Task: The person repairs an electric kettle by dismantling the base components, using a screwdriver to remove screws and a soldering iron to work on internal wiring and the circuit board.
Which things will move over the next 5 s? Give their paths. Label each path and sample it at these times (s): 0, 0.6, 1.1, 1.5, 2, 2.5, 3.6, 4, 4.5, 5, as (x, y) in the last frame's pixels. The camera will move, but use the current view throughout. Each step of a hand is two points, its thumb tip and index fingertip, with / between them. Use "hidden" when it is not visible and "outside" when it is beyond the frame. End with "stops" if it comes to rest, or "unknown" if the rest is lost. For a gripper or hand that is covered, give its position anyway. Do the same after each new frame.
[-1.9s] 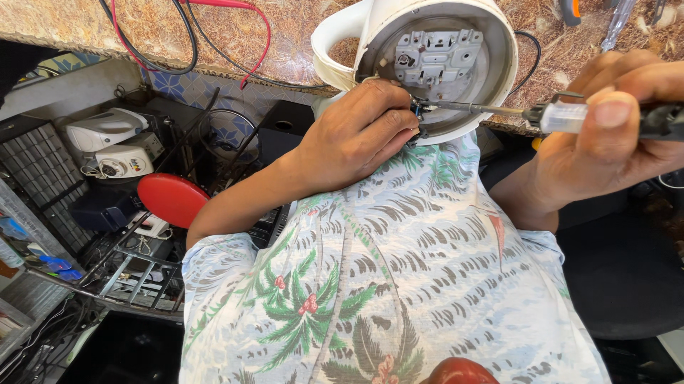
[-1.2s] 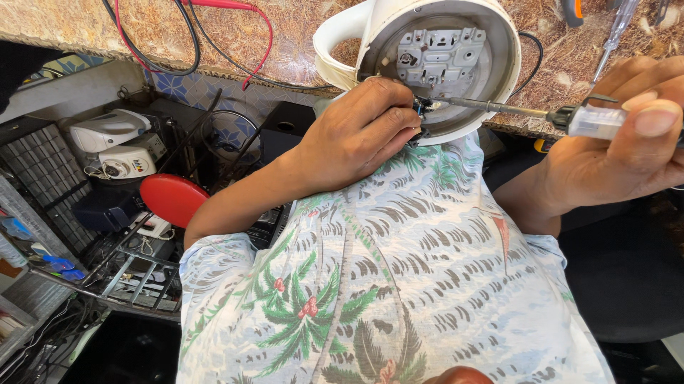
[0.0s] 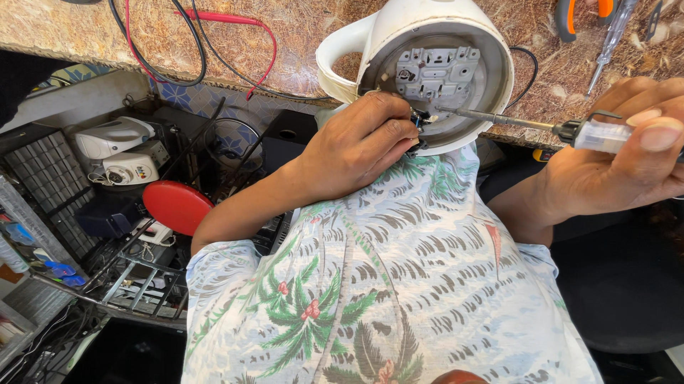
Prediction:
white electric kettle: (432, 73) (432, 73) (439, 77) (439, 79) (434, 74) (439, 80) (438, 35) (461, 16) (464, 7) (465, 3)
soldering iron: (588, 134) (590, 135) (628, 150) (628, 142) (646, 136) (611, 158) (598, 2) (519, 84) (524, 70) (517, 71)
black switch assembly with wires: (415, 128) (414, 128) (416, 131) (412, 137) (397, 140) (390, 149) (419, 125) (438, 108) (451, 93) (457, 96)
left hand: (414, 135)/(412, 130) (412, 134)/(408, 131) (405, 136)/(419, 127) (407, 136)/(416, 138) (401, 144)/(397, 147) (393, 139)/(402, 151) (426, 118)/(421, 113) (437, 103)/(434, 94) (443, 106)/(453, 92) (455, 109)/(444, 99)
right hand: (660, 122)/(623, 145) (660, 123)/(629, 150) outside/(646, 169) outside/(639, 163) outside/(642, 169) (590, 158)/(616, 130) (527, 34)/(528, 29) (417, 157)/(478, 98) (448, 118)/(488, 91) (449, 114)/(480, 90)

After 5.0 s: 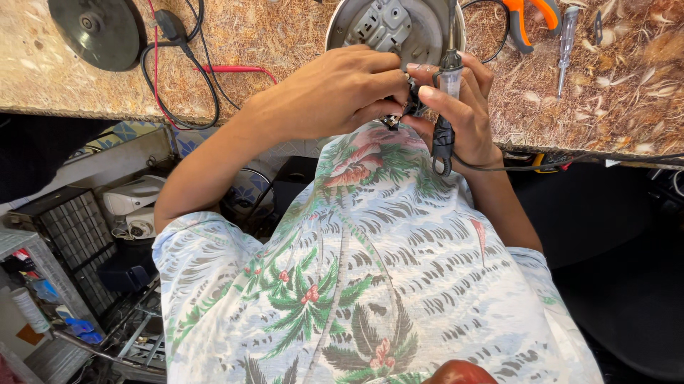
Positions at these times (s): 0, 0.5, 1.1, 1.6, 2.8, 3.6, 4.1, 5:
white electric kettle: (395, 32) (399, 35) (399, 36) (401, 37) (394, 44) (392, 48) (393, 50) (400, 67)
soldering iron: (450, 77) (452, 78) (451, 78) (453, 80) (451, 84) (446, 87) (448, 91) (545, 108)
left hand: (405, 110)/(397, 105) (410, 105)/(393, 102) (395, 104)/(391, 104) (403, 105)/(393, 98) (395, 103)/(381, 89) (391, 107)/(382, 88) (390, 109)/(382, 88) (391, 120)/(386, 99)
right hand: (406, 118)/(424, 94) (411, 118)/(425, 95) (412, 121)/(423, 97) (415, 122)/(427, 98) (406, 125)/(423, 102) (407, 130)/(418, 104) (407, 130)/(420, 107) (514, 152)/(530, 130)

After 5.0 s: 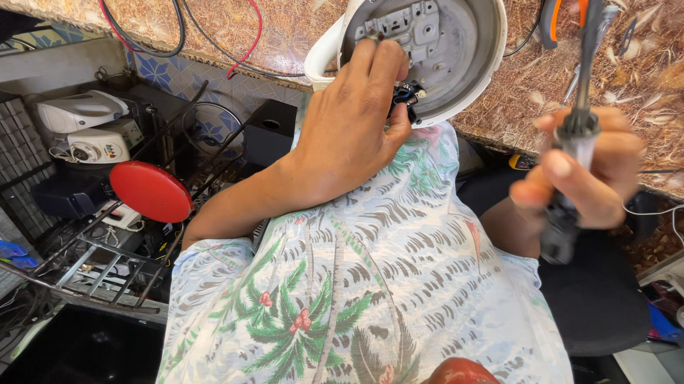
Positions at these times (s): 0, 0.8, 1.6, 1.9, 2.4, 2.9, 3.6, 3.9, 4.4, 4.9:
white electric kettle: (422, 45) (404, 43) (416, 13) (420, 13) (420, 16) (419, 17) (417, 18) (416, 20) stops
soldering iron: (576, 141) (560, 160) (465, 48) (454, 48) (451, 49) (451, 39) (446, 39) (444, 43) (451, 62) (569, 175)
black switch assembly with wires: (406, 98) (390, 100) (387, 68) (387, 70) (389, 73) (388, 71) (389, 70) (384, 76) stops
left hand: (396, 107)/(396, 83) (384, 110)/(381, 87) (369, 68)/(370, 73) (370, 81)/(377, 69) (379, 76)/(376, 76) (380, 76)/(376, 77) (382, 74)/(376, 81) (379, 79)/(375, 63) stops
right hand: (525, 179)/(552, 162) (596, 182)/(596, 169) (406, 93)/(436, 64) (404, 87)/(423, 61) (405, 84)/(421, 62) (399, 78)/(415, 52) (396, 77)/(411, 52) (396, 79)/(409, 55) (422, 100)/(428, 66) (588, 194)/(572, 178)

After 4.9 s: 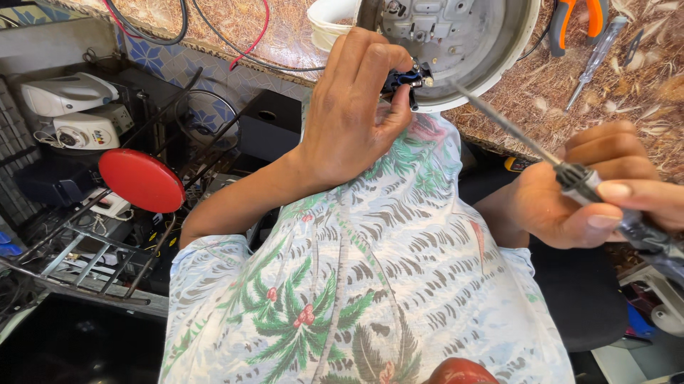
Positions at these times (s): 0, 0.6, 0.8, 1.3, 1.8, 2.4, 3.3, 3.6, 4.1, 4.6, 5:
soldering iron: (585, 188) (531, 163) (528, 162) (533, 155) (529, 153) (523, 165) (522, 160) (527, 163) (585, 186) (594, 186) (596, 180)
right hand: (606, 209)/(586, 190) (545, 177)/(558, 160) (544, 177)/(557, 158) (552, 164)/(564, 148) (548, 165)/(562, 149) (530, 181)/(528, 164) (529, 172)/(538, 159) (546, 174)/(567, 158) (603, 202)/(591, 186) (616, 200)/(609, 187) (617, 193)/(595, 181)

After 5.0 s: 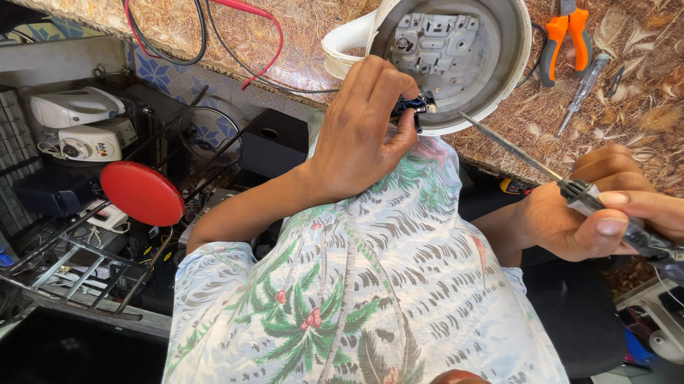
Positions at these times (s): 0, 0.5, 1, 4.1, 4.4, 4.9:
white electric kettle: (445, 53) (446, 53) (447, 51) (521, 64) (517, 74) (499, 55)
black switch assembly with wires: (414, 107) (415, 106) (415, 106) (468, 117) (466, 125) (451, 109)
left hand: (404, 109)/(408, 96) (406, 108)/(410, 93) (398, 105)/(414, 89) (454, 137)/(464, 117) (444, 145)/(452, 119) (426, 157)/(418, 111)

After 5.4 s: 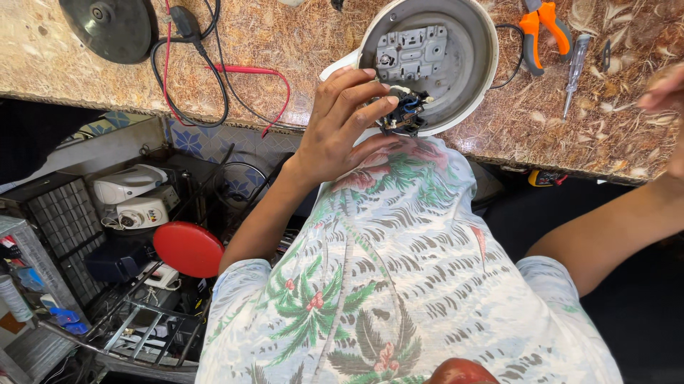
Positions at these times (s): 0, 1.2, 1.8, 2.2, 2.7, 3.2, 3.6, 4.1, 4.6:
stamped metal plate: (411, 52) (414, 55) (415, 61) (435, 68) (416, 86) (408, 90) (407, 91) (409, 90) (412, 88)
left hand: (398, 138)/(393, 102) (398, 122)/(382, 78) (387, 126)/(383, 79) (385, 128)/(385, 77) (381, 129)/(385, 79) (383, 128)/(387, 79) stops
right hand: outside/(646, 86) (436, 44)/(446, 25) (433, 56)/(454, 46) (463, 67)/(480, 56) (439, 76)/(447, 75) (433, 77)/(438, 75) (433, 77)/(436, 80) (434, 79)/(440, 85) (439, 78)/(442, 87)

